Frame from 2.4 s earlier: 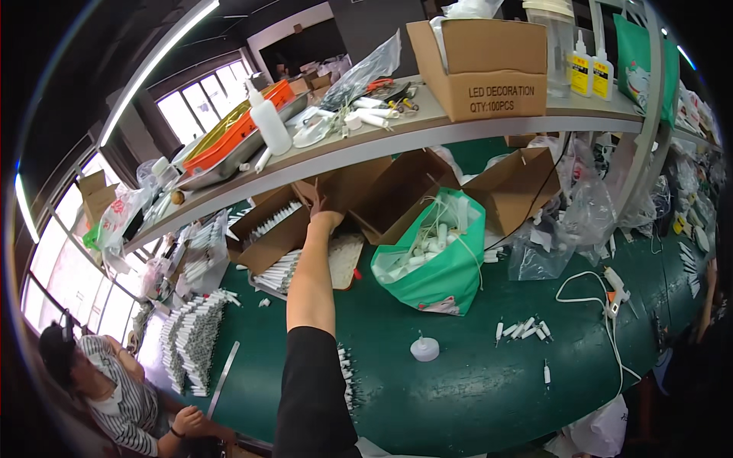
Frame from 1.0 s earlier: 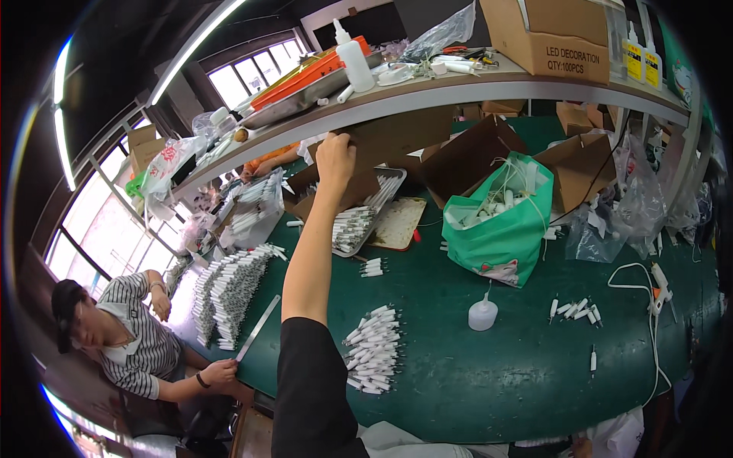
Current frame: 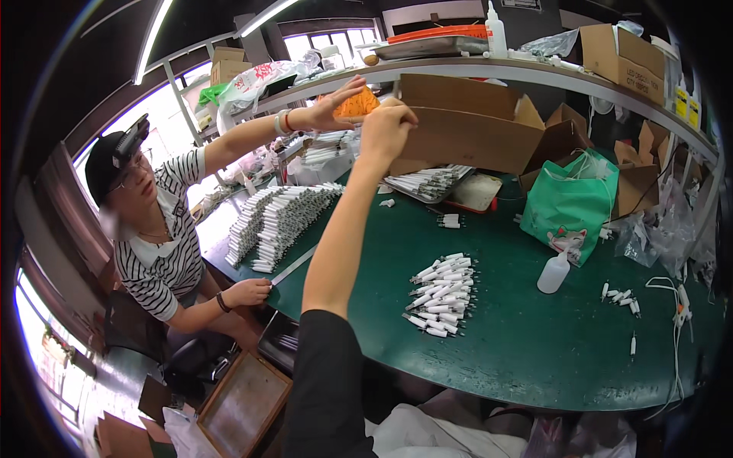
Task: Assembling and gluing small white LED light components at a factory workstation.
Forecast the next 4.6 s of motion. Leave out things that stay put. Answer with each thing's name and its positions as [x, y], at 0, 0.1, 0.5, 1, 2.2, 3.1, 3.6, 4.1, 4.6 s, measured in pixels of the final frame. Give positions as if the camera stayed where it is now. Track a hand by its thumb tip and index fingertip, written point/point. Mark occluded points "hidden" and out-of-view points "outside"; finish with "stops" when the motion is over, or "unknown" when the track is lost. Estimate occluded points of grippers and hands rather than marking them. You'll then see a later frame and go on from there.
open brown cardboard box: [464, 128] [455, 127] [402, 138] [261, 194] stops
open brown cardboard box: [557, 143] [557, 143] [557, 143] [557, 143] [556, 145] [541, 127] [506, 135] [441, 162] [290, 178]
left hand: [409, 122]/[412, 120] [394, 127]/[397, 124] [330, 137]/[332, 136] [477, 202]/[483, 192] [516, 193]/[519, 184] [495, 142]/[497, 141] [451, 137]/[457, 140] [384, 153]/[393, 154] [381, 182]/[376, 161]
right hand: outside outside [555, 454]/[555, 456] [547, 455]/outside outside outside outside outside outside

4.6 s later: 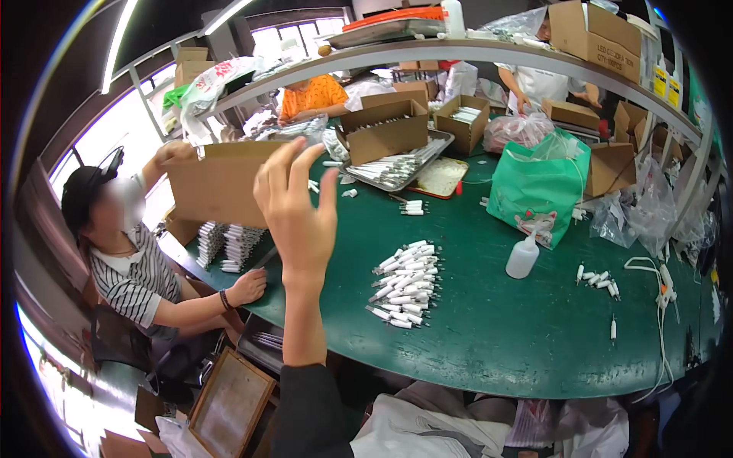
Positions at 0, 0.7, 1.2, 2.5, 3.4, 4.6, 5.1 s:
left hand: [317, 178]/[310, 156] outside outside [481, 387]/[500, 362] [487, 387]/[507, 377] [464, 366]/[474, 358] [498, 348]/[505, 335]
right hand: [517, 452]/[514, 452] [515, 444]/[514, 442] [509, 431]/[506, 433] [496, 415]/[495, 414] [543, 429]/[540, 428] [579, 322]/[587, 317] [506, 343]/[512, 327]

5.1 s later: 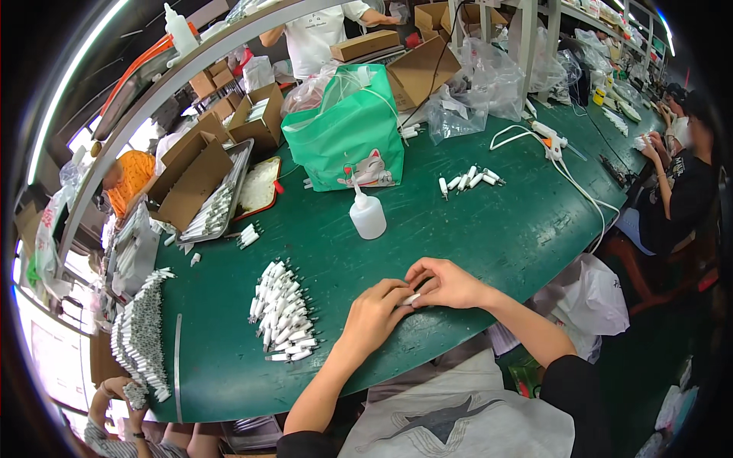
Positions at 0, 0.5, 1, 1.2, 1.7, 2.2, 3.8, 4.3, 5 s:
bunch of small white LED components: [471, 180] [387, 289] [387, 278] [393, 276] [442, 223] [459, 271] [249, 349] [246, 340] [266, 393]
left hand: [409, 308]/[407, 292] [389, 290]/[385, 282] [391, 278]/[382, 275] [399, 280]/[384, 281] [406, 285]/[396, 276] [425, 339]/[398, 333] [260, 342]/[256, 334] [258, 335]/[252, 326] [274, 376]/[281, 379]
right hand: [413, 298]/[410, 279] [455, 191]/[447, 179] [442, 208]/[434, 206] [437, 220]/[431, 216] [430, 236]/[419, 220] [432, 324]/[420, 317] [448, 285]/[442, 286] [448, 280]/[442, 282] [521, 192]/[518, 183]

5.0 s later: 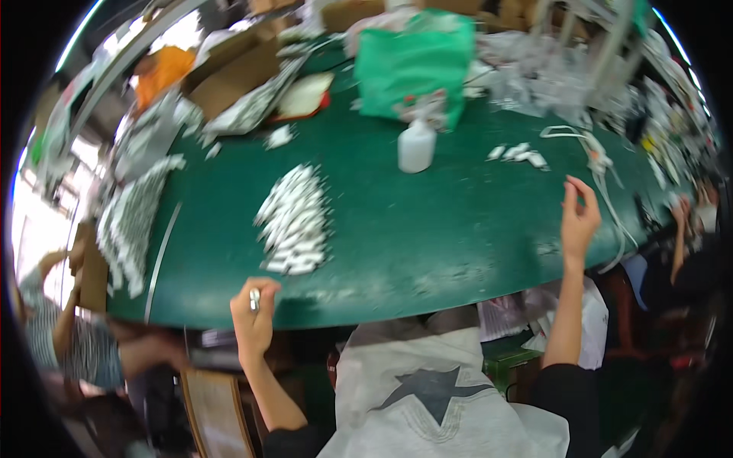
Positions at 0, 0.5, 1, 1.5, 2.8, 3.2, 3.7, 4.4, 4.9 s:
bunch of small white LED components: [254, 300] [313, 281] [371, 265] [428, 229] [439, 214] [441, 218] [441, 225] [442, 211] [427, 213]
left hand: [268, 284]/[274, 290] [332, 275]/[331, 275] [392, 261]/[389, 259] [446, 231]/[438, 226] [444, 210]/[447, 209] [455, 224]/[455, 208] [452, 229]/[452, 203] [443, 200]/[458, 203] [441, 218]/[437, 203]
right hand: [570, 186]/[570, 177] [534, 168]/[539, 157] [537, 186]/[545, 180] [526, 188]/[534, 183] [457, 217]/[455, 208] [464, 214]/[465, 205] [453, 231]/[455, 222] [457, 226]/[465, 220] [520, 178]/[525, 169]

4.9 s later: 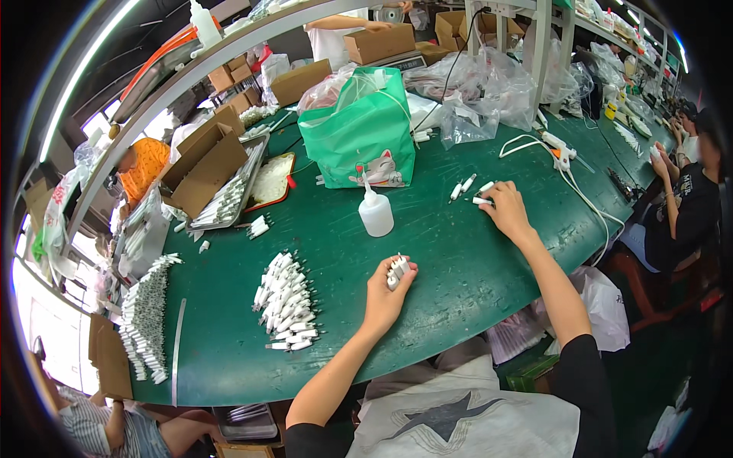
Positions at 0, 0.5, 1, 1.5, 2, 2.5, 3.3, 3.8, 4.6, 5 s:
bunch of small white LED components: [397, 270] [405, 273] [399, 279] [416, 289] [421, 287] [424, 283] [431, 281] [437, 283] [414, 273] [409, 273]
left hand: [410, 272]/[404, 258] [417, 276]/[411, 265] [415, 276]/[410, 268] [433, 291]/[419, 265] [437, 289]/[429, 278] [437, 285]/[430, 275] [423, 292]/[426, 277] [424, 290]/[427, 274] [430, 284]/[414, 263] [427, 281]/[408, 257]
right hand: [481, 206]/[483, 195] [425, 270]/[421, 264] [461, 210]/[458, 201] [478, 194]/[480, 185] [458, 179]/[467, 174] [454, 209]/[459, 192] [435, 286]/[422, 270] [437, 260]/[430, 266] [428, 263]/[421, 257] [425, 269]/[420, 261]

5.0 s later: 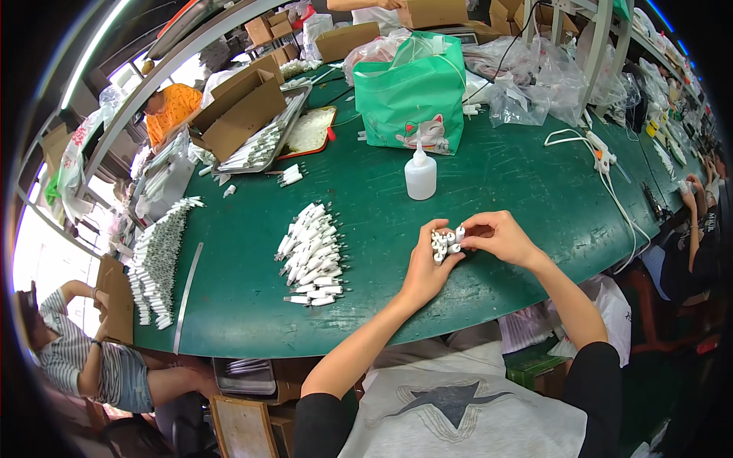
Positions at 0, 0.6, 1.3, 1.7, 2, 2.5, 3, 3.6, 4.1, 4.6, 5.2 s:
bunch of small white LED components: [446, 243] [444, 246] [444, 245] [451, 248] [456, 257] [455, 259] [452, 265] [438, 254] [445, 263] [441, 258] [425, 244]
translucent white glue bottle: [420, 176] [420, 176] [420, 176] [420, 176] [420, 176] [420, 176] [420, 176] [420, 176] [420, 176] [451, 177] [535, 222]
left hand: [462, 254]/[447, 226] [458, 247]/[451, 233] [459, 250]/[451, 231] [463, 249]/[454, 236] [462, 259]/[459, 242] [459, 260]/[455, 243] [450, 265]/[450, 246] [447, 259]/[439, 242] [457, 268]/[452, 253] [459, 261]/[449, 252] [446, 244]/[436, 240]
right hand: [463, 241]/[458, 233] [463, 240]/[460, 236] [469, 240]/[463, 235] [477, 235]/[473, 227] [472, 257]/[469, 250] [469, 256]/[473, 252] [457, 261]/[458, 253] [450, 241]/[448, 229] [421, 194]/[431, 158] [451, 191]/[460, 164] [543, 234]/[544, 203]

